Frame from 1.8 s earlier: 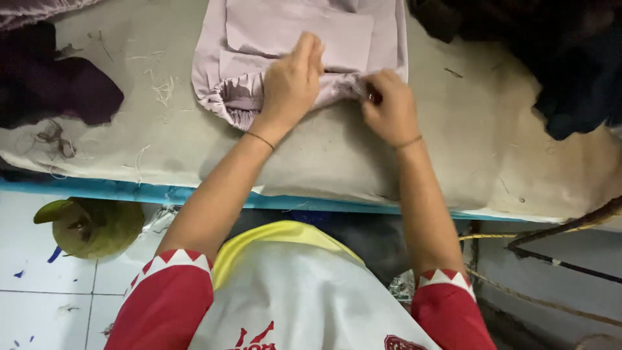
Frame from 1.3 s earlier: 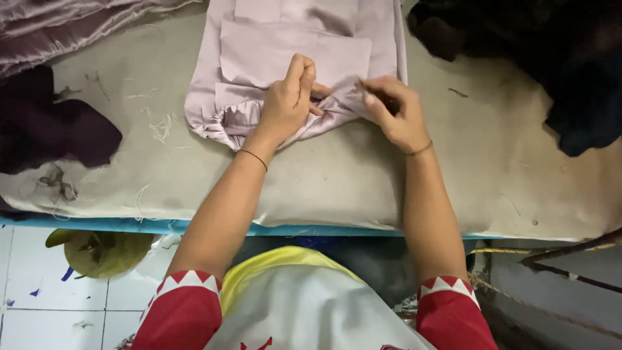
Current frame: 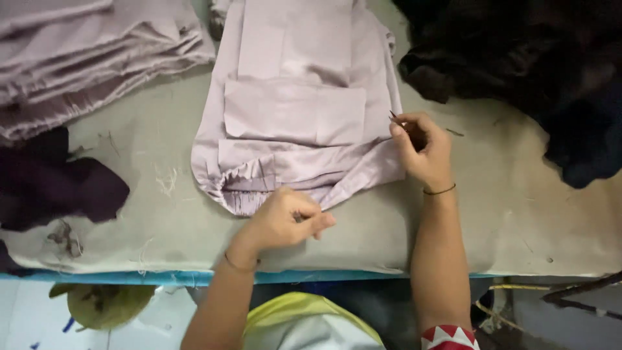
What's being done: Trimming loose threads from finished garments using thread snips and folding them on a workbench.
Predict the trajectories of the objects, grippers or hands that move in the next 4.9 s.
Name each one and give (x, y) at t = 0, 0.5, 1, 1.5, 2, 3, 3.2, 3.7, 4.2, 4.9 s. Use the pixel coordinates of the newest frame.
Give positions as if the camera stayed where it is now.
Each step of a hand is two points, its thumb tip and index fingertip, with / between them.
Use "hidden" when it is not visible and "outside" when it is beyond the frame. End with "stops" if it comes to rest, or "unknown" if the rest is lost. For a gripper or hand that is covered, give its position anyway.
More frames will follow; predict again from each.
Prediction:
pink satin trousers: (296, 97) (303, 103) (298, 100) (299, 108) (296, 104) (293, 126) (290, 128) (299, 95) (296, 90) (297, 103)
metal thread snips: (404, 126) (416, 143) (391, 150) (401, 159) (413, 174) (406, 228) (411, 227) (421, 145) (426, 143) (422, 155)
left hand: (334, 219)/(314, 237) (358, 242)/(356, 239) (318, 202)/(316, 192) (192, 302)/(160, 348) (232, 182)/(211, 161) (212, 228)/(210, 198) (221, 236)/(226, 205) (219, 137)/(217, 125) (206, 136)/(215, 126) (190, 146)/(212, 173)
right hand: (394, 125)/(394, 121) (389, 154)/(394, 157) (375, 173)/(378, 147) (383, 172)/(380, 151) (400, 187)/(410, 159) (409, 231)/(395, 208) (408, 238)/(396, 210) (406, 145)/(415, 158) (405, 141)/(410, 149) (417, 158)/(418, 161)

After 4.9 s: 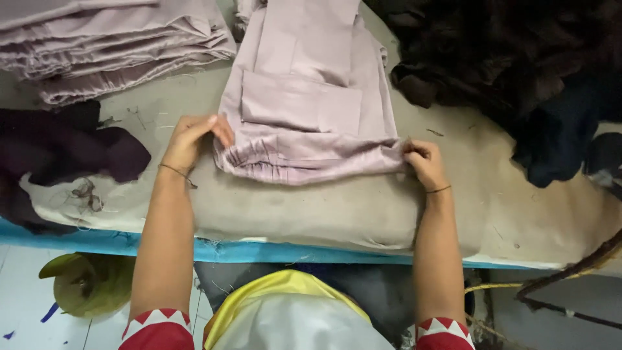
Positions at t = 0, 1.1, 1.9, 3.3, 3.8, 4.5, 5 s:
pink satin trousers: (306, 92) (309, 100) (309, 105) (309, 93) (312, 92) (309, 127) (309, 121)
metal thread snips: (409, 149) (367, 152) (376, 143) outside outside (372, 193) (372, 151)
left hand: (216, 116)/(230, 143) (249, 153)/(250, 145) (253, 160)/(253, 154) outside (280, 166)/(269, 161) (257, 194)/(260, 162) (248, 147)/(239, 143)
right hand: (404, 151)/(405, 155) (356, 166)/(359, 161) (368, 157)/(361, 153) outside outside (362, 199)/(361, 168) (364, 160)/(360, 141)

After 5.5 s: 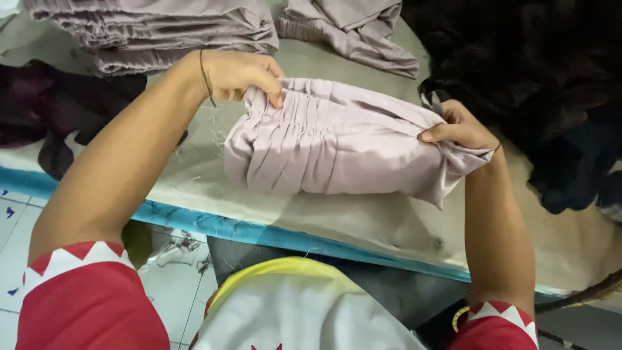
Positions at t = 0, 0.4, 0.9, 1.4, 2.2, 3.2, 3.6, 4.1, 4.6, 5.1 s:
pink satin trousers: (350, 141) (347, 131) (232, 66) outside outside outside outside outside hidden hidden
pink satin trousers: (348, 29) (348, 29) (348, 29) (348, 29) (348, 7) (348, 133) (342, 145) (354, 107) (350, 101) (354, 117)
metal thread snips: (434, 103) (434, 87) outside outside (411, 74) (439, 185) (333, 120) outside (440, 73) (453, 165)
left hand: (282, 106)/(265, 97) (282, 88)/(259, 74) (118, 29)/(102, 29) outside (308, 61)/(321, 31) (300, 189)/(311, 172) (287, 90)/(302, 65) outside (310, 195)/(297, 133) (309, 178)/(296, 146)
right hand: (421, 137)/(446, 134) (421, 121)/(436, 120) (329, 0)/outside outside (401, 79)/(412, 65) (430, 191)/(437, 191) (342, 128)/(339, 100) outside (381, 197)/(389, 140) (424, 164)/(437, 164)

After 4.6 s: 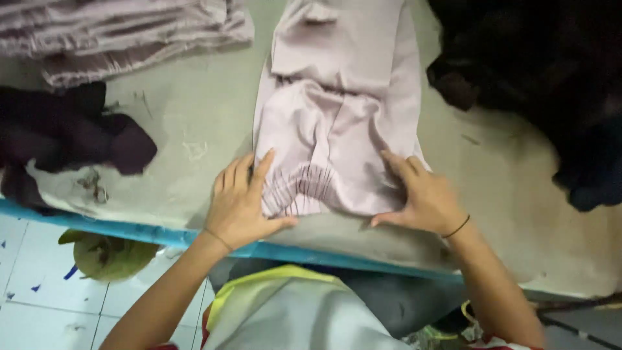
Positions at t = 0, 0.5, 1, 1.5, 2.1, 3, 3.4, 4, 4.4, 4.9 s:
pink satin trousers: (335, 107) (338, 139) (344, 143) (331, 144) (322, 159) (325, 122) (325, 108) (322, 110) (318, 113) (325, 125)
metal thread snips: (445, 67) (459, 179) (452, 213) (412, 224) (411, 248) (440, 165) (407, 148) (389, 153) (392, 150) (399, 158)
left hand: (293, 219)/(273, 151) (288, 205)/(271, 169) (262, 193)/(254, 171) (215, 207)/(222, 187) (225, 211)/(234, 195) (370, 158)/(382, 142) (382, 142)/(381, 140) (381, 130)/(384, 129) (378, 119)/(378, 120) (248, 175)/(243, 181)
right hand: (374, 216)/(383, 148) (424, 177)/(440, 176) (430, 216)/(440, 207) (410, 229)/(415, 218) (412, 244)/(403, 226) (442, 166)/(431, 157) (414, 143)/(403, 140) (388, 153)/(387, 152) (390, 152)/(389, 153) (390, 156)/(395, 150)

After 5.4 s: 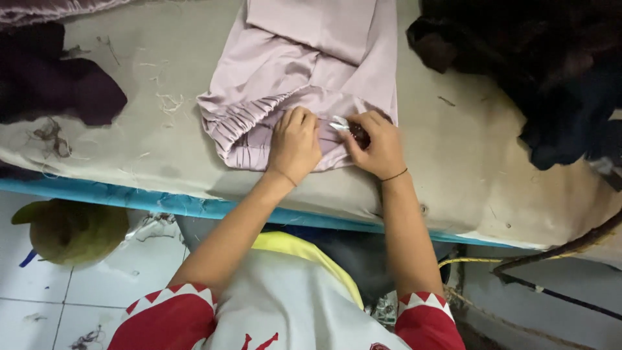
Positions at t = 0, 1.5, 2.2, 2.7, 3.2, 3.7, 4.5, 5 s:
pink satin trousers: (311, 73) (316, 68) (311, 75) (308, 73) (309, 70) (307, 73) (307, 91) (309, 91)
metal thread snips: (350, 129) (365, 125) (349, 125) (338, 126) (338, 129) (379, 122) (377, 208) (386, 192)
left hand: (317, 131)/(314, 129) (332, 125)/(330, 117) (321, 105)/(322, 105) (326, 106)/(327, 106) (329, 110)/(331, 108) (240, 150)/(242, 150) (214, 156)/(202, 115) (215, 124)/(212, 114)
right hand: (341, 134)/(347, 120) (361, 130)/(357, 117) (342, 130)/(347, 116) (335, 132)/(341, 120) (336, 131)/(337, 122) (369, 120)/(375, 108) (378, 213)/(363, 193) (387, 198)/(379, 174)

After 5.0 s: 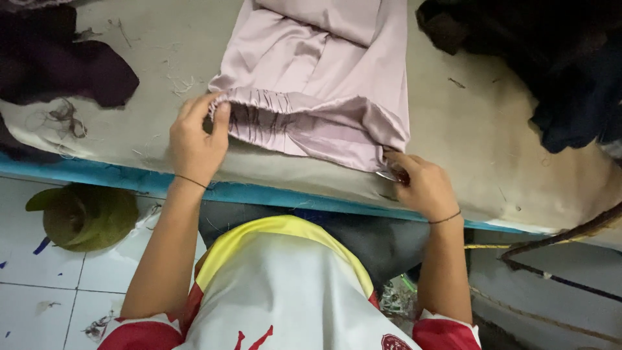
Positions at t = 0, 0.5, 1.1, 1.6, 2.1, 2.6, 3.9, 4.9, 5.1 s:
metal thread snips: (395, 175) (402, 159) (399, 170) (307, 165) (336, 158) (406, 141) (442, 93) (428, 75) (381, 31)
left hand: (226, 106)/(223, 96) (206, 84)/(219, 87) (221, 103)/(220, 99) (256, 147)/(251, 146) (235, 163)/(236, 168) (225, 114)/(203, 85) (206, 45)/(204, 51) (266, 18)/outside outside
right hand: (395, 181)/(387, 157) (403, 168)/(401, 154) (375, 175)/(372, 144) (299, 166)/(297, 157) (316, 162)/(311, 157) (374, 147)/(405, 135) (428, 91)/(419, 102) (400, 80)/(403, 75) (360, 40)/(373, 34)

